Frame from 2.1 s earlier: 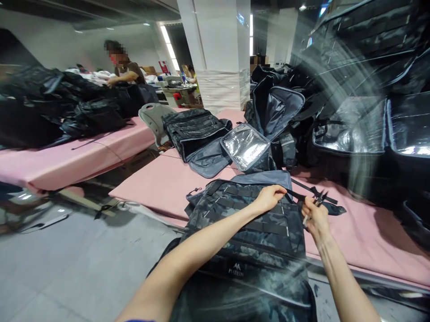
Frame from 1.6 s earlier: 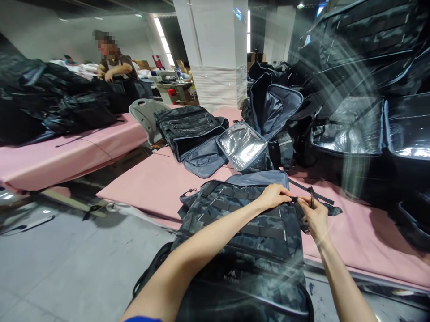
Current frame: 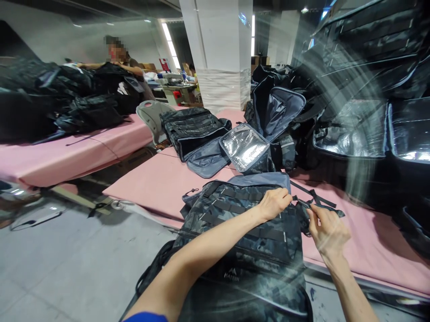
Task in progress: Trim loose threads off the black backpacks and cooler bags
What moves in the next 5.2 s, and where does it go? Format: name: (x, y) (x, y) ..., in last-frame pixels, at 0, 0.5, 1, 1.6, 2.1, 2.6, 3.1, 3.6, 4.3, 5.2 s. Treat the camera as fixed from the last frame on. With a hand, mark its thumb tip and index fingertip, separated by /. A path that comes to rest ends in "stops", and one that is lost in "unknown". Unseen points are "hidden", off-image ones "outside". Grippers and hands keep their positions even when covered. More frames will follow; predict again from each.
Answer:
black camouflage backpack: (237, 252) (236, 251) (237, 252) (236, 251) (237, 251) (236, 250) (238, 249) (238, 251) (238, 251) (245, 246)
small black thread snips: (308, 205) (305, 205) (304, 205) (303, 205) (302, 204) (303, 203) (301, 198) (315, 205) (298, 207) hidden
left hand: (289, 198)/(287, 202) (292, 199)/(284, 204) (292, 200)/(285, 204) (291, 199)/(285, 203) (289, 199)/(285, 203) (289, 200)/(291, 200) (290, 197)/(291, 196) (289, 197)/(289, 196) (286, 207)/(288, 208) (300, 214)/(303, 213)
right hand: (310, 209)/(310, 207) (308, 208)/(309, 206) (308, 208)/(310, 206) (307, 208)/(308, 205) (307, 207)/(308, 206) (301, 195)/(299, 200) (298, 202)/(301, 200) (310, 199)/(309, 201) (290, 210)/(291, 210) unknown

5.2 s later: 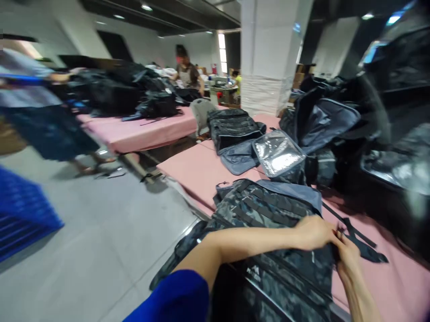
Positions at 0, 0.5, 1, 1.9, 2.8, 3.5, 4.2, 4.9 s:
black camouflage backpack: (265, 252) (262, 241) (247, 230) (243, 229) (249, 236) (254, 236) stops
small black thread snips: hidden hidden (265, 183) (251, 169) (266, 180) (266, 183) (263, 182) (263, 186)
left hand: (333, 240)/(336, 240) (301, 230)/(307, 226) (235, 184)/(237, 183) (227, 179)/(228, 170) (253, 186)/(258, 181) (251, 182)/(253, 181) stops

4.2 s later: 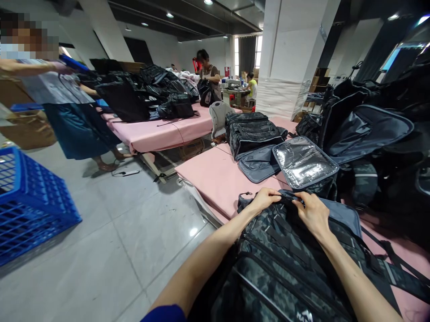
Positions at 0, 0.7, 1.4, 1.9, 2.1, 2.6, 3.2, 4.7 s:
small black thread snips: (298, 199) (298, 204) (297, 203) (301, 202) (300, 203) (301, 202) (306, 200) (299, 202)

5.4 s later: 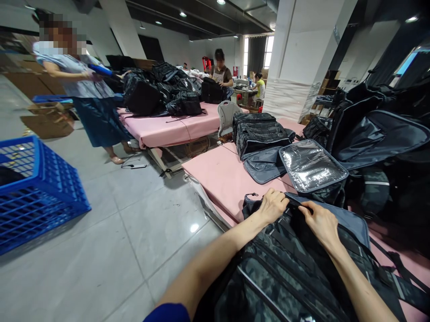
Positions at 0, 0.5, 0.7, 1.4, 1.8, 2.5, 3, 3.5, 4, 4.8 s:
black camouflage backpack: (296, 268) (296, 267) (296, 267) (296, 268) (296, 271) (312, 302) (348, 249) (386, 304) (336, 284) (353, 292)
small black thread snips: (304, 207) (307, 207) (310, 206) (302, 205) (295, 195) (342, 184) outside outside outside outside
left hand: (287, 201)/(285, 204) (286, 200)/(284, 205) (286, 201)/(287, 202) (286, 201)/(287, 200) (277, 208)/(282, 201) (211, 253)/(219, 244) (257, 188)/(269, 181) (350, 281)/(348, 245) outside outside
right hand: (301, 207)/(302, 206) (303, 206)/(303, 206) (306, 204)/(305, 205) (301, 201)/(302, 202) (282, 198)/(286, 207) (314, 190)/(331, 190) outside outside outside outside

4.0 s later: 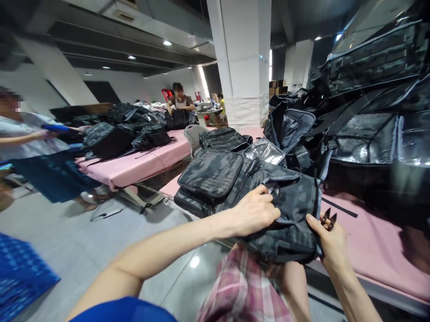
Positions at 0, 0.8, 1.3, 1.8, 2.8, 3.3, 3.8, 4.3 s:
small black thread snips: (328, 220) (307, 224) (307, 222) (312, 210) (319, 193) (319, 209) (312, 210) (313, 195)
left hand: (275, 215)/(267, 216) (279, 227)/(271, 231) (280, 227)/(273, 232) (313, 214)/(319, 205) (288, 201)/(288, 201) (265, 169)/(271, 168) (273, 172)/(276, 169) (269, 164)/(273, 166)
right hand: (307, 218)/(309, 218) (304, 228)/(306, 222) (305, 227)/(306, 224) (307, 211)/(307, 213) (317, 193)/(318, 191) (305, 204)/(310, 194) (302, 208)/(304, 197) (309, 195)/(307, 183)

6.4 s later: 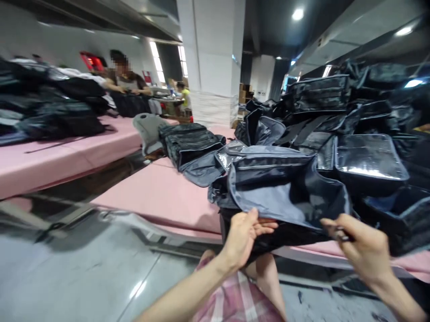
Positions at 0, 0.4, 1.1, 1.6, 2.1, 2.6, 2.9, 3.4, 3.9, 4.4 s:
black camouflage backpack: (275, 201) (277, 210) (278, 211) (265, 214) (265, 214) (261, 208) (260, 209) (268, 223) (268, 221) (272, 221)
small black thread snips: (341, 234) hidden hidden (354, 196) (340, 180) (349, 181) (331, 177) (304, 175) (294, 166) (279, 168)
left hand: (259, 206)/(267, 221) (282, 240)/(299, 254) (278, 243)/(292, 263) (203, 202)/(197, 219) (272, 174)/(275, 169) (272, 157)/(270, 159) (269, 158)/(267, 161) (274, 168)/(273, 170) (262, 164)/(262, 165) (262, 163)/(261, 165)
right hand: (326, 221)/(326, 226) (359, 186)/(361, 189) (359, 193)/(363, 199) (339, 198)/(340, 196) (325, 180)/(327, 186) (336, 179)/(334, 176) (320, 181)/(320, 184) (300, 180)/(302, 182) (286, 171)/(287, 165) (283, 167)/(284, 164)

